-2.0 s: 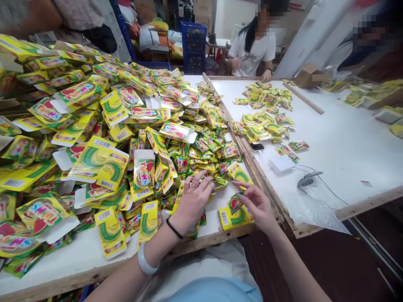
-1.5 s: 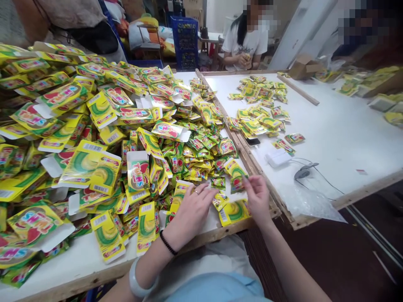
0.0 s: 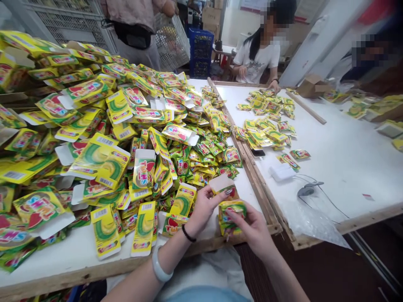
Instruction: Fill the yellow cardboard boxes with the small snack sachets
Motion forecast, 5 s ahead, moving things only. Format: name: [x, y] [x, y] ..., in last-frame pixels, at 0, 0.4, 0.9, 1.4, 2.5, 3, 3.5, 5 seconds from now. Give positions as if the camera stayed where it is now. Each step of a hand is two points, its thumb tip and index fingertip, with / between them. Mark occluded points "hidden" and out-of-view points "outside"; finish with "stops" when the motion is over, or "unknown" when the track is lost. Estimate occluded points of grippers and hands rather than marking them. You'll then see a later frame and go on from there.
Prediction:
yellow cardboard box: [224, 187] [206, 222] [201, 239] [209, 237] [266, 154] stops
yellow cardboard box: [232, 228] [232, 228] [232, 228] [232, 228] [232, 228] [232, 228] [232, 228] [208, 244]
bunch of small snack sachets: [232, 211] [247, 190] [212, 237] hidden hidden hidden hidden hidden
bunch of small snack sachets: hidden hidden [210, 192] [210, 192] [220, 198] [212, 204] [231, 201] [222, 225]
left hand: [229, 191]/[226, 184] [218, 210]/[225, 204] [219, 248]/[221, 232] [229, 251]/[219, 203] [198, 187]/[206, 179] [216, 199]/[220, 187] [233, 208]/[228, 178] [232, 266]/[230, 245]
right hand: [232, 212]/[229, 206] [242, 190]/[243, 187] [218, 240]/[206, 239] [238, 235]/[224, 238] [228, 193]/[227, 193] [223, 202]/[221, 202] [239, 206]/[235, 205] [236, 225]/[226, 225]

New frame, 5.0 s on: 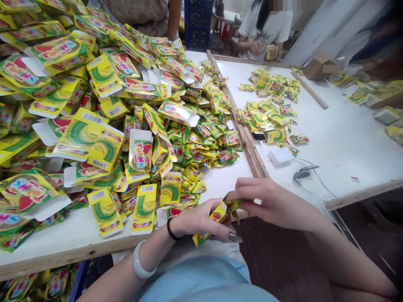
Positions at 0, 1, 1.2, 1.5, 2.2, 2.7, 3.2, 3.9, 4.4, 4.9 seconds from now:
yellow cardboard box: [211, 222] [266, 131] hidden hidden hidden hidden hidden hidden hidden hidden
yellow cardboard box: [171, 189] [171, 189] [171, 189] [171, 189] [171, 189] [171, 189] [169, 191] [198, 222] [237, 181] [272, 137]
bunch of small snack sachets: hidden [194, 187] [195, 182] [213, 192] [214, 198] [220, 190] [233, 181] [212, 218] hidden hidden
left hand: [237, 242]/[233, 223] [189, 200]/[194, 193] [192, 200]/[195, 188] [212, 194]/[207, 183] [212, 195]/[211, 195] [190, 199]/[171, 183] [185, 194]/[178, 174] [218, 239]/[219, 204] [207, 212]/[205, 185] [177, 190]/[176, 187]
right hand: [241, 205]/[231, 206] [213, 174]/[216, 172] [202, 177]/[205, 180] [231, 177]/[229, 181] [225, 197]/[229, 194] [222, 195]/[219, 193] [231, 185]/[230, 180] [224, 224]/[210, 221] [255, 186]/[249, 186] [217, 187]/[219, 184]

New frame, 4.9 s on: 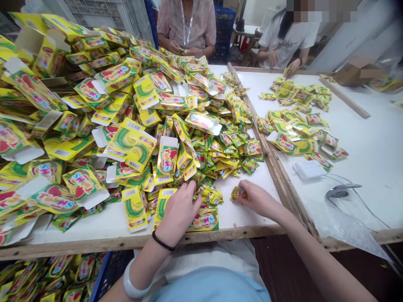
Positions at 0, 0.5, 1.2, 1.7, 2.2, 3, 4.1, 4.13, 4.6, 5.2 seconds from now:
yellow cardboard box: [203, 219] [203, 219] [203, 219] [191, 208] [198, 206] [214, 229] hidden hidden hidden hidden
yellow cardboard box: [164, 206] [164, 206] [164, 206] [164, 206] [164, 206] [164, 206] [164, 206] [164, 206] [164, 206] [203, 217]
bunch of small snack sachets: [238, 195] [223, 190] [216, 196] [210, 214] [235, 193] [219, 232] hidden hidden hidden hidden
bunch of small snack sachets: hidden hidden hidden hidden hidden [220, 198] [219, 194] [219, 193] [217, 201] [233, 197]
left hand: [199, 195]/[198, 192] [212, 194]/[205, 179] [209, 197]/[210, 190] [200, 212]/[187, 182] [219, 214]/[215, 212] [229, 254]/[229, 211] [210, 195]/[210, 185] [212, 196]/[211, 186] [193, 209]/[194, 196] [194, 222]/[204, 204]
right hand: [237, 196]/[239, 193] [231, 191]/[234, 197] [218, 202]/[216, 194] [214, 227]/[205, 216] [235, 197]/[235, 188] [230, 245]/[216, 241] [231, 191]/[231, 196] [229, 191]/[228, 195] [218, 204]/[215, 196] [230, 198]/[233, 193]

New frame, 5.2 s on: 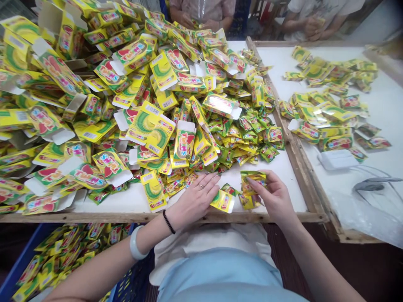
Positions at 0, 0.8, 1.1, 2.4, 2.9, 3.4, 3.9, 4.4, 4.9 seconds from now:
yellow cardboard box: [220, 200] [226, 206] [228, 210] hidden hidden hidden hidden hidden hidden
yellow cardboard box: [154, 190] [154, 190] [154, 190] [154, 190] [154, 190] [161, 189] [214, 204] [217, 219] [249, 188]
bunch of small snack sachets: [253, 182] [241, 200] [238, 214] hidden hidden hidden hidden hidden hidden
bunch of small snack sachets: hidden [223, 189] [223, 189] [218, 197] [221, 193] [230, 183] [245, 173] [232, 211] hidden
left hand: [212, 204]/[221, 188] [244, 230]/[240, 220] [246, 237]/[245, 203] [212, 193]/[219, 187] [214, 200]/[218, 186] [155, 196]/[166, 180] [233, 212]/[230, 208] [243, 247]/[237, 230] [229, 222]/[225, 189]
right hand: [251, 183]/[253, 178] [248, 208]/[239, 199] [243, 220]/[235, 225] [228, 197]/[221, 198] [223, 199]/[220, 192] [242, 189]/[234, 187] [245, 178]/[249, 170] [243, 216]/[230, 210] [279, 183]/[271, 183]

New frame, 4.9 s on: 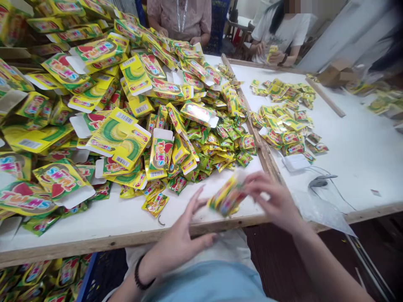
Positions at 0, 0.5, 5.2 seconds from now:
bunch of small snack sachets: hidden [248, 156] [242, 178]
left hand: [210, 234]/[205, 198] [153, 209]/[155, 196] [199, 184]/[199, 185]
right hand: [253, 188]/[247, 188] [249, 159]/[252, 157] [242, 175]/[245, 179]

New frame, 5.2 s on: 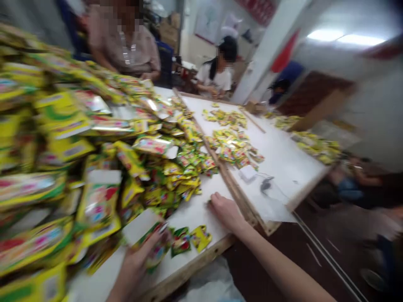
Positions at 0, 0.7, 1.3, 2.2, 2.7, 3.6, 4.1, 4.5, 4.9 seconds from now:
yellow cardboard box: [149, 237] [183, 262] [188, 257] [222, 162] [221, 157] stops
yellow cardboard box: [100, 200] [100, 200] [100, 200] [100, 200] [100, 200] [97, 196] [136, 258] [163, 268] [167, 275]
bunch of small snack sachets: [210, 203] [189, 244] [200, 250] hidden hidden hidden hidden hidden hidden
bunch of small snack sachets: hidden hidden hidden [199, 243] [202, 219] [197, 210] [194, 216] [175, 243] [179, 257]
left hand: [164, 230]/[164, 229] [204, 264]/[200, 263] [204, 274]/[201, 240] [165, 253]/[182, 229] [158, 238]/[152, 247] [108, 198]/[76, 189] [149, 267]/[153, 246] [188, 279]/[179, 269] outside/[190, 251]
right hand: [208, 200]/[212, 203] [185, 244]/[194, 240] [200, 256]/[188, 258] [231, 180]/[241, 159] [205, 219]/[209, 217] [200, 213]/[197, 213] [197, 219]/[193, 210] [181, 249]/[171, 253] [190, 263]/[180, 265]

